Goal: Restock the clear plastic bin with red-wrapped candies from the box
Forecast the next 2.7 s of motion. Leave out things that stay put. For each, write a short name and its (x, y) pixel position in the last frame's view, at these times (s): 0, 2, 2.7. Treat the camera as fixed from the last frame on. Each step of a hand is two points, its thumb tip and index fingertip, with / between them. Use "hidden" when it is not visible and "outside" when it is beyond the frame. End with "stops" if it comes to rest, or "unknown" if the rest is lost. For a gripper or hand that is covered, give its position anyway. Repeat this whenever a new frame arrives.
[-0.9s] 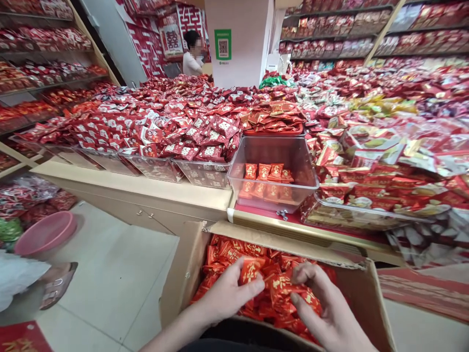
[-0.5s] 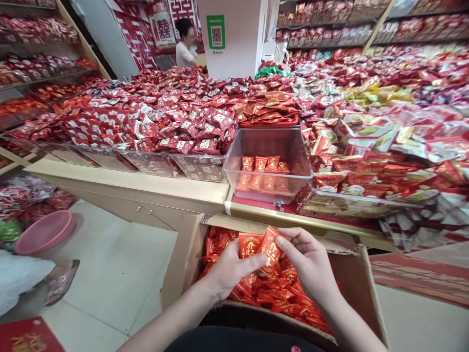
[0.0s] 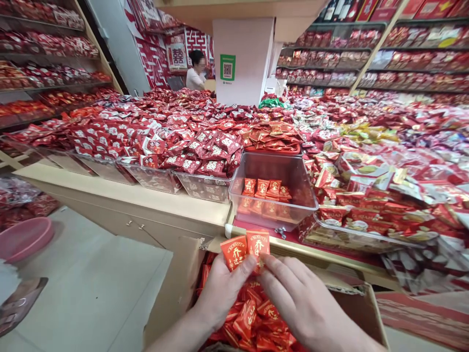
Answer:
red candy packet with gold lettering: (234, 253) (209, 279) (265, 166)
left hand: (253, 255)/(257, 247) (218, 273)/(224, 275) (241, 288)/(243, 284)

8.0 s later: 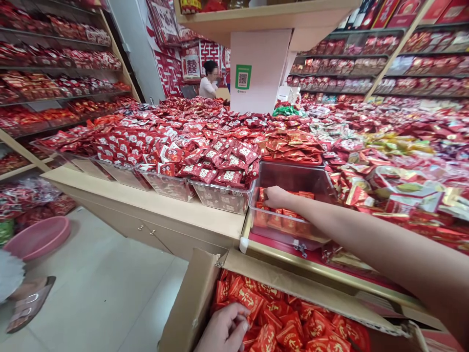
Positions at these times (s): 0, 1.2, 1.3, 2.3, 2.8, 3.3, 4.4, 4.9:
red candy packet with gold lettering: hidden (281, 179) (280, 187) (231, 261) hidden hidden hidden hidden
left hand: (244, 323)/(251, 319) (241, 290)/(243, 274) (244, 285)/(244, 260) (226, 263)/(230, 255) unknown
right hand: (266, 203)/(267, 202) (284, 178)/(287, 177) (284, 184)/(287, 183) (262, 207)/(262, 198) (265, 206)/(264, 196) (262, 197)/(265, 189) (266, 204)/(262, 203) (269, 201)/(270, 201)

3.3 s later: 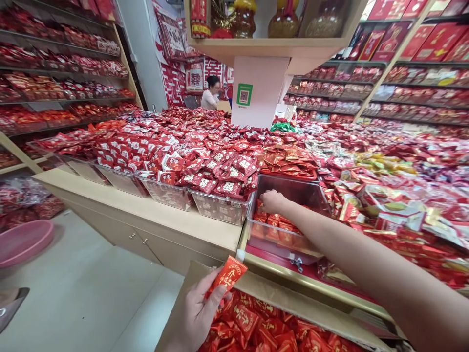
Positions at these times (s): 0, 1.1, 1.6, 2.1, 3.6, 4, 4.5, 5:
right hand: (261, 208)/(263, 201) (264, 216)/(260, 214) (268, 213)/(269, 213) (284, 216)/(280, 209) (275, 218)/(272, 208) (270, 219)/(268, 207) (289, 223)/(280, 206) (298, 229)/(294, 222)

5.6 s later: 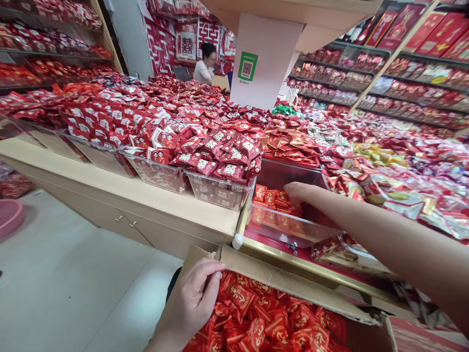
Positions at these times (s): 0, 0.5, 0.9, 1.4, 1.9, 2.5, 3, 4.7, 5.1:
right hand: (298, 209)/(290, 201) (268, 207)/(266, 196) (273, 202)/(271, 193) unknown

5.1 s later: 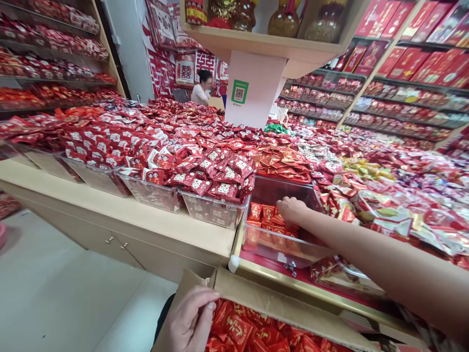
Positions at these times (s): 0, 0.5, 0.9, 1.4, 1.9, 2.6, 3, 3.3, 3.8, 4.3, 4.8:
right hand: (287, 219)/(279, 208) (260, 211)/(254, 207) (257, 227)/(258, 227) (255, 204)/(260, 202) (252, 223)/(252, 208) (254, 219)/(255, 205) (255, 225)/(255, 209) (255, 223)/(256, 208) (256, 225)/(253, 213) (258, 225)/(252, 204) (255, 220)/(253, 221)

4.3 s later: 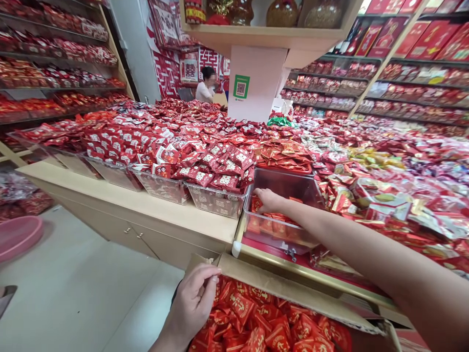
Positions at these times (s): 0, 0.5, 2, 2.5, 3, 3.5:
left hand: (214, 280)/(220, 273) (214, 280)/(220, 273) (213, 282)/(219, 274) (213, 281)/(220, 274) (243, 318)/(250, 289) (252, 321)/(247, 314)
right hand: (259, 215)/(254, 195) (256, 210)/(254, 211) (254, 220)/(255, 209) (257, 214)/(255, 205) outside/(273, 324) outside

